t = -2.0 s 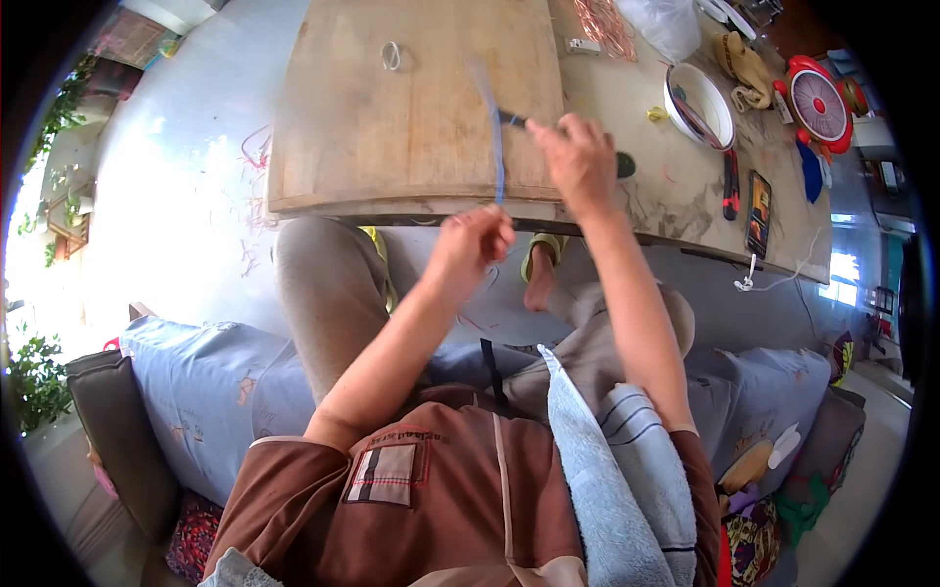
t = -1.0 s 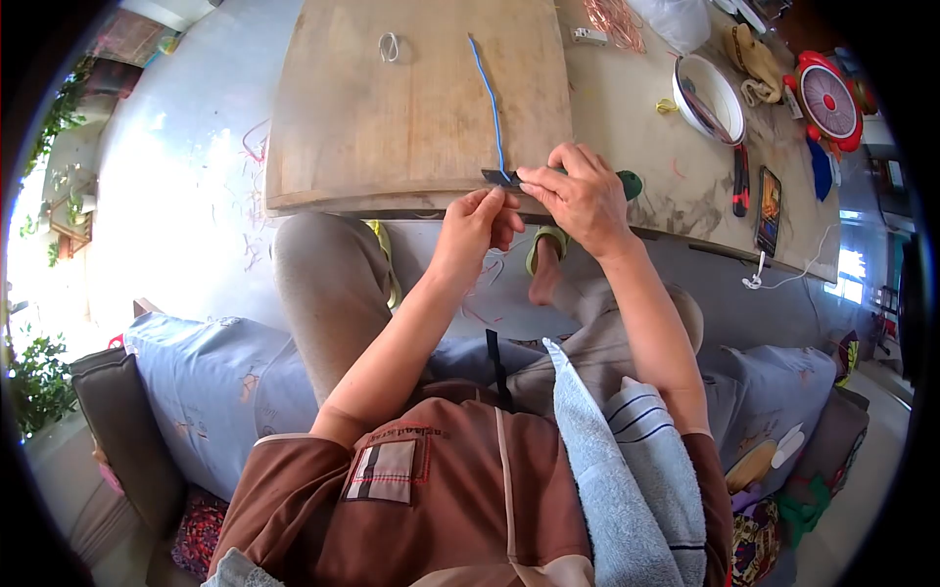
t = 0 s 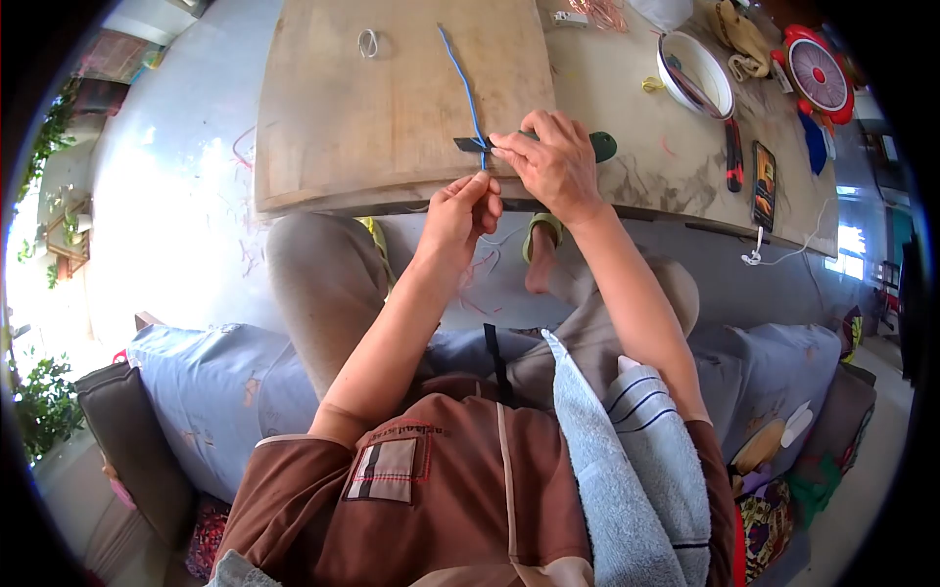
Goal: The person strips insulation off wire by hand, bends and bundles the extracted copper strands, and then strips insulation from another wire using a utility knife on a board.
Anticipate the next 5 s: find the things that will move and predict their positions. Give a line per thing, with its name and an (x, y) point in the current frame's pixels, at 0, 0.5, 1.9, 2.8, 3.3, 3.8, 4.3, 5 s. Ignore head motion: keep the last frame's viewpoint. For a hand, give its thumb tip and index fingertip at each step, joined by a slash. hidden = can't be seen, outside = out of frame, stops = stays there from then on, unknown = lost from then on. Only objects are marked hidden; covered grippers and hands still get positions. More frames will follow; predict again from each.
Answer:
blue insulated wire: (479, 138) (475, 149) (486, 145) (484, 145) (484, 143) (478, 159) stops
green utility knife: (539, 145) (537, 170) (548, 166) (548, 163) (535, 114) (524, 136) (568, 130) (533, 145)
left hand: (483, 175)/(495, 192) (478, 182)/(491, 191) (489, 179)/(503, 188) (489, 179)/(500, 191) (489, 176)/(501, 189) (491, 193)/(505, 204) (480, 175)/(499, 184) (481, 174)/(495, 187)
right hand: (507, 154)/(502, 143) (504, 180)/(499, 165) (520, 175)/(510, 164) (519, 166)/(512, 157) (493, 115)/(495, 109) (488, 137)/(487, 129) (532, 130)/(527, 123) (506, 156)/(498, 144)

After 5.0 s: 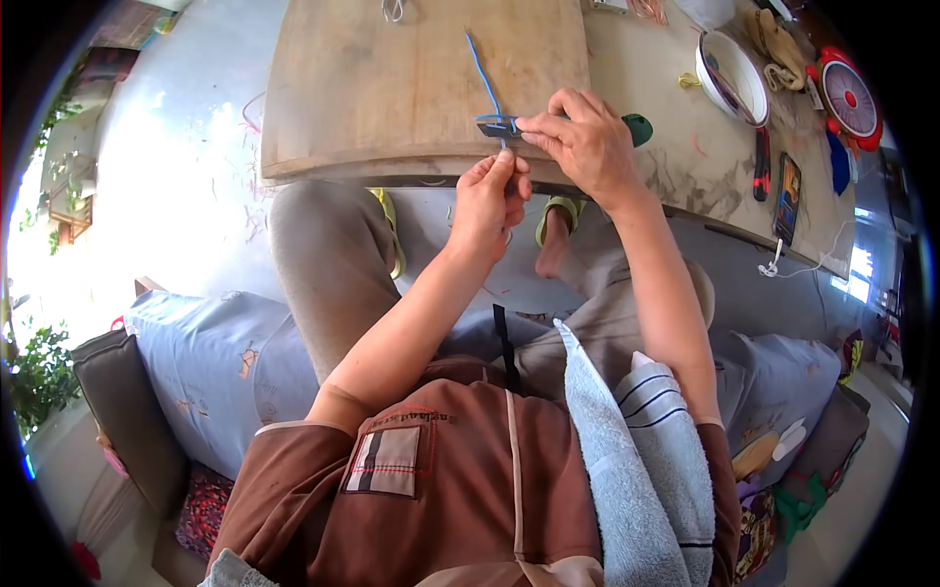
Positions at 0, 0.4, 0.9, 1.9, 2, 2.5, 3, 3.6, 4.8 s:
green utility knife: (567, 128) (560, 118) (569, 123) (569, 122) (563, 129) (560, 129) (555, 127) (549, 115) (554, 113)
left hand: (509, 152)/(523, 168) (507, 149)/(518, 167) (502, 144)/(516, 159) (497, 173)/(512, 176) (497, 173)/(513, 178) (496, 151)/(510, 169) stops
right hand: (537, 137)/(530, 123) (523, 125)/(518, 111) (531, 124)/(527, 111) (540, 126)/(533, 112) (534, 135)/(527, 121) (530, 134)/(524, 121) (522, 130)/(518, 117) (515, 123)/(510, 110) (516, 112)/(512, 103)

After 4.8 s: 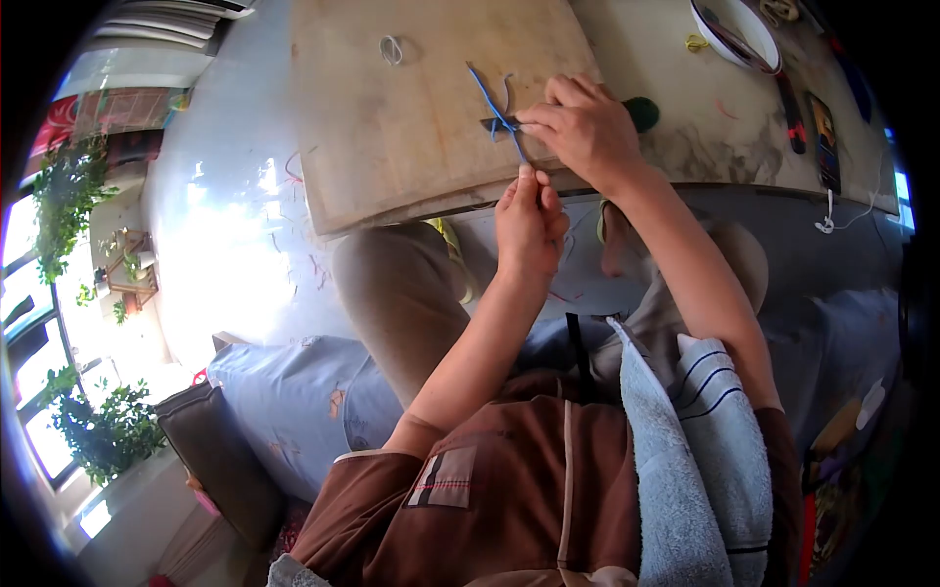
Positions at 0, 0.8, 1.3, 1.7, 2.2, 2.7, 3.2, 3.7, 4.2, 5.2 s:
blue insulated wire: (523, 157) (535, 159) (544, 175) (540, 165) stops
green utility knife: (573, 117) (579, 57) (594, 131) (592, 137) (576, 118) (589, 123) (566, 106) (562, 97) (560, 71) (564, 87)
left hand: (524, 165)/(543, 178) (537, 172)/(553, 183) (544, 181)/(565, 184) (542, 170)/(562, 176) (539, 166)/(557, 178) stops
right hand: (537, 127)/(531, 118) (523, 48)/(538, 42) (565, 143)/(561, 132) (569, 148)/(557, 141) (553, 128)/(538, 120) (556, 126)/(550, 117) (532, 110)/(525, 101) (523, 101)/(522, 95) (515, 72)/(517, 67) (524, 84)/(522, 78)

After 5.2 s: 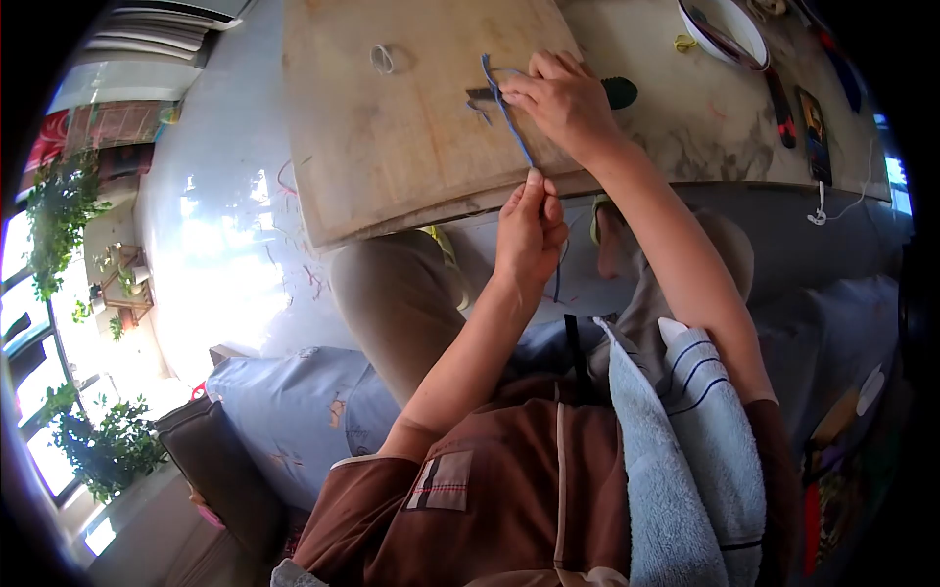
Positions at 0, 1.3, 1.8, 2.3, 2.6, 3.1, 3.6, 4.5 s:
blue insulated wire: (532, 166) (471, 112) (472, 122) (466, 109) (495, 106) (468, 68) (476, 86) (519, 122)
green utility knife: (555, 92) (521, 62) stops
left hand: (532, 171)/(549, 187) (359, 52)/(397, 41) (390, 50)/(415, 45) (408, 53)/(432, 54) (405, 56)/(423, 43) (416, 56)/(436, 48) (431, 72)/(448, 73) (415, 60)/(432, 55)
right hand: (515, 91)/(513, 85) (426, 90)/(421, 105) (426, 77)/(415, 84) (456, 79)/(432, 92) (449, 68)/(435, 79) (464, 72)/(461, 73) (482, 90)/(474, 85) (474, 70)/(463, 90)

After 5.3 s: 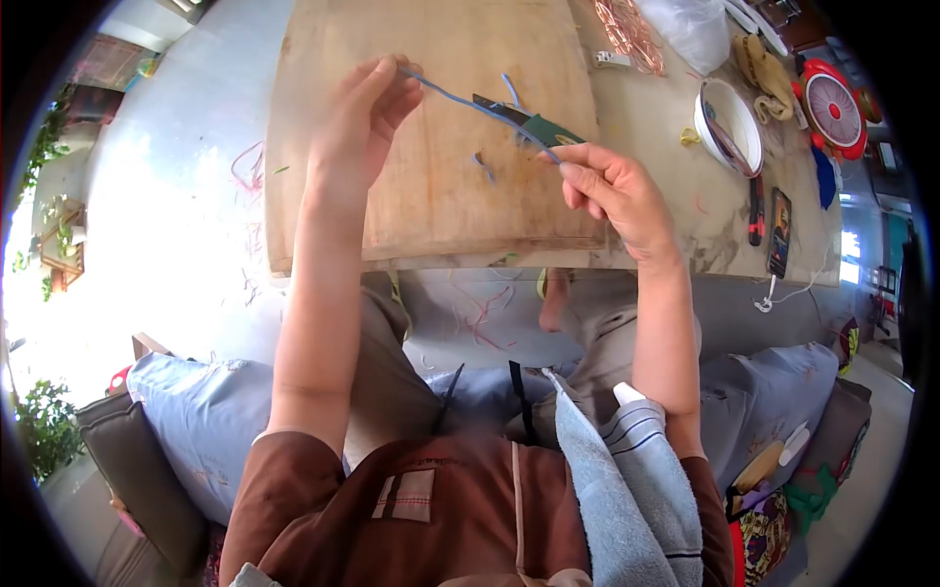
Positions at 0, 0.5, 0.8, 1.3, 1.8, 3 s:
blue insulated wire: (532, 139) (545, 152) (540, 164) (495, 159) (484, 212) (534, 234)
green utility knife: (546, 131) (546, 131) (546, 131) (546, 131) (561, 128) (616, 199)
left hand: (382, 64)/(401, 63) (398, 76)/(425, 83) (416, 80)/(416, 64) (470, 196)/(480, 215) (473, 242)/(488, 255) (541, 256)/(555, 277)
right hand: (566, 172)/(545, 166) (572, 175)/(554, 165) (579, 176)/(570, 169) (616, 113)/(631, 91) (573, 146)/(576, 116) (602, 202)/(598, 181)

